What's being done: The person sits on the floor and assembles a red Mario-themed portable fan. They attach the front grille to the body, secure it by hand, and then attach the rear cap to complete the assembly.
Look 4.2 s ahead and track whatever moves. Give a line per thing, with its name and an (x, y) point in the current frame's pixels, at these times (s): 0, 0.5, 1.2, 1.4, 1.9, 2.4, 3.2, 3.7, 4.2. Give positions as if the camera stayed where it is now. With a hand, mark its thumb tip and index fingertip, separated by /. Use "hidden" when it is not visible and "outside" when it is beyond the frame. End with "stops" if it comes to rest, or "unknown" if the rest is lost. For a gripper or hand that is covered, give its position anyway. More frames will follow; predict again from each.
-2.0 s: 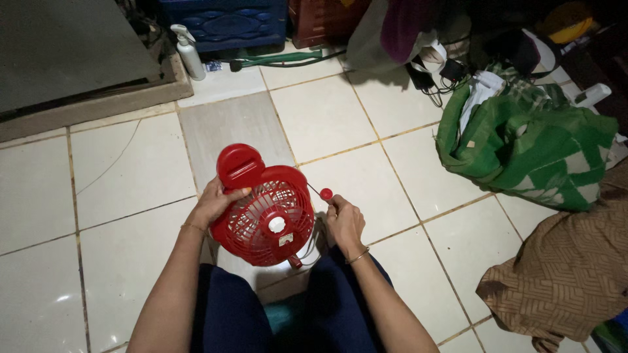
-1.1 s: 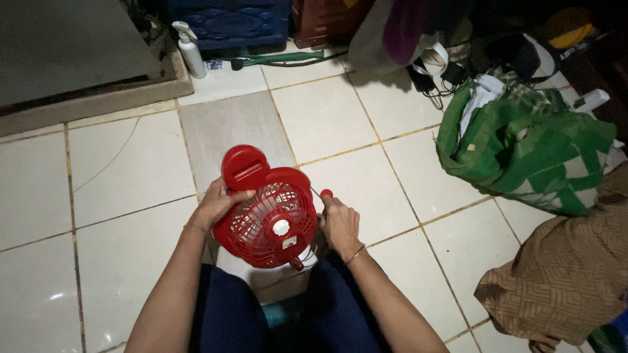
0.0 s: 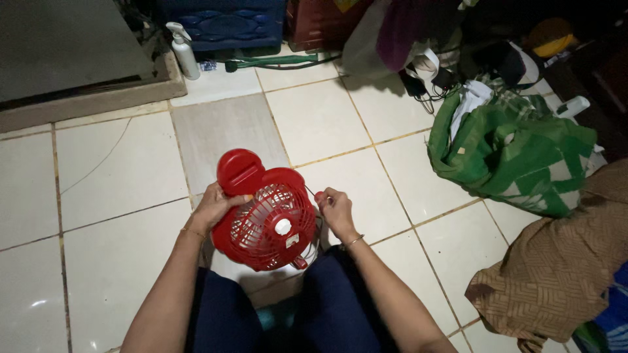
red portable fan: (264, 218) (264, 217) (266, 216) (265, 216) (261, 211) (266, 209) (265, 204) (239, 190) (230, 189)
yellow-handled screwdriver: (318, 197) (325, 204) (325, 201) (326, 203) (314, 212) (315, 219) (312, 224) (291, 242) (262, 256)
left hand: (250, 198)/(248, 182) (251, 198)/(249, 182) (252, 198)/(250, 184) (252, 196)/(245, 176) (239, 192)/(229, 174) (233, 212)/(227, 177) (229, 202)/(228, 193) (201, 186)/(197, 181) (189, 183)/(185, 178)
right hand: (320, 198)/(320, 202) (326, 200)/(319, 201) (326, 199)/(321, 197) (327, 198)/(321, 198) (320, 222)/(315, 224) (316, 228)/(314, 227) (314, 227)/(311, 227) (292, 252)/(289, 244) (265, 257)/(260, 258)

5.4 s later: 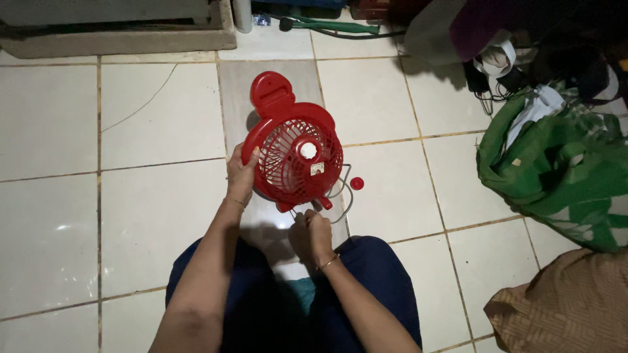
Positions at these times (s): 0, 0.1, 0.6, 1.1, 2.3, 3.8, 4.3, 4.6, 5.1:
yellow-handled screwdriver: (298, 216) (298, 216) (305, 216) (311, 209) (307, 224) (304, 209) hidden hidden hidden
left hand: (258, 149)/(254, 140) (258, 148)/(255, 140) (258, 151)/(255, 140) (256, 144)/(256, 151) (272, 142)/(269, 140) (262, 165)/(253, 154) (296, 213)/(293, 205) (294, 220)/(292, 209) (300, 215)/(298, 211)
right hand: (301, 221)/(303, 224) (305, 215)/(303, 219) (313, 217)/(310, 217) (317, 210)/(316, 215) (309, 227)/(310, 231) (290, 210)/(298, 217) (306, 213)/(313, 208) (310, 218)/(320, 209) (312, 215)/(317, 211)

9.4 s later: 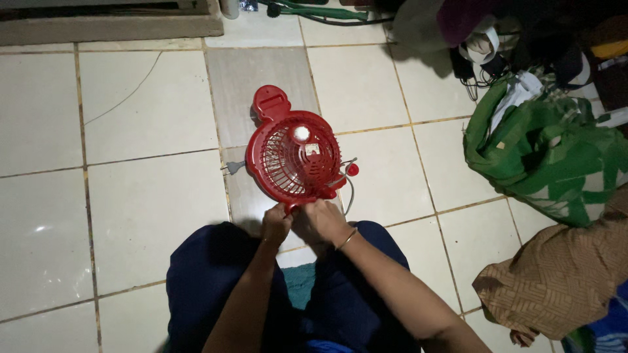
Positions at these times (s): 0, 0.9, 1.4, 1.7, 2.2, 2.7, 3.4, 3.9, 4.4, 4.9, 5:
right hand: (309, 216)/(313, 212) (320, 196)/(315, 201) (305, 216)/(305, 216) (301, 212)/(305, 210) (312, 199)/(315, 205) (302, 222)/(299, 215) (314, 200)/(313, 205) (307, 210)/(311, 209) (304, 195)/(300, 203) (305, 217)/(304, 212) (308, 219)/(307, 217)

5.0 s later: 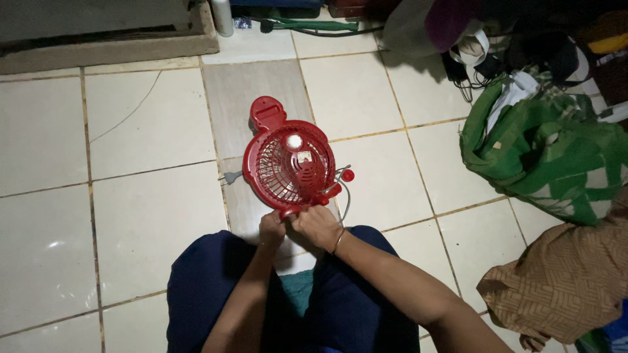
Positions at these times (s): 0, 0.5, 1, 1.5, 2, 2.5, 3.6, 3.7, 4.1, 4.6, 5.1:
left hand: (287, 215)/(283, 216) (287, 214)/(284, 210) (286, 217)/(285, 213) (288, 214)/(286, 210) (290, 214)/(287, 210) (292, 214)/(287, 211) (270, 200)/(261, 197) (269, 199)/(261, 196) (299, 217)/(293, 206) (311, 196)/(307, 197) (314, 210)/(309, 203)
right hand: (304, 223)/(303, 222) (303, 208)/(308, 209) (298, 218)/(300, 218) (305, 209)/(308, 209) (299, 214)/(307, 212) (295, 217)/(302, 216) (352, 205)/(350, 208) (350, 208)/(347, 208) (348, 208)/(345, 209) (335, 204)/(341, 212) (333, 211)/(341, 213)

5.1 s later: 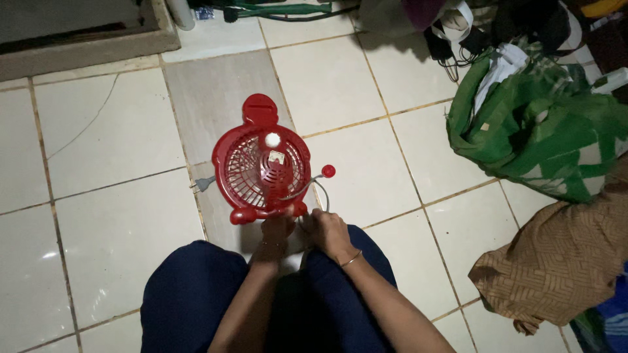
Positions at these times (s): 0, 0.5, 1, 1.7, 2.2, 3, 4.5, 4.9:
yellow-handled screwdriver: (309, 217) (306, 207) (313, 205) (297, 214) (297, 215) (298, 215) (295, 217) hidden
left hand: (293, 215)/(287, 208) (292, 220)/(292, 210) (278, 212)/(275, 207) (278, 227)/(277, 209) (277, 224)/(278, 211) (282, 226)/(281, 215) (277, 226)/(272, 218) (270, 228)/(272, 216)
right hand: (303, 222)/(313, 223) (314, 218)/(317, 210) (316, 206)/(316, 206) (309, 208)/(309, 217) (293, 218)/(294, 216) (296, 214)/(302, 220) (299, 213)/(305, 219) (286, 235)/(286, 232)

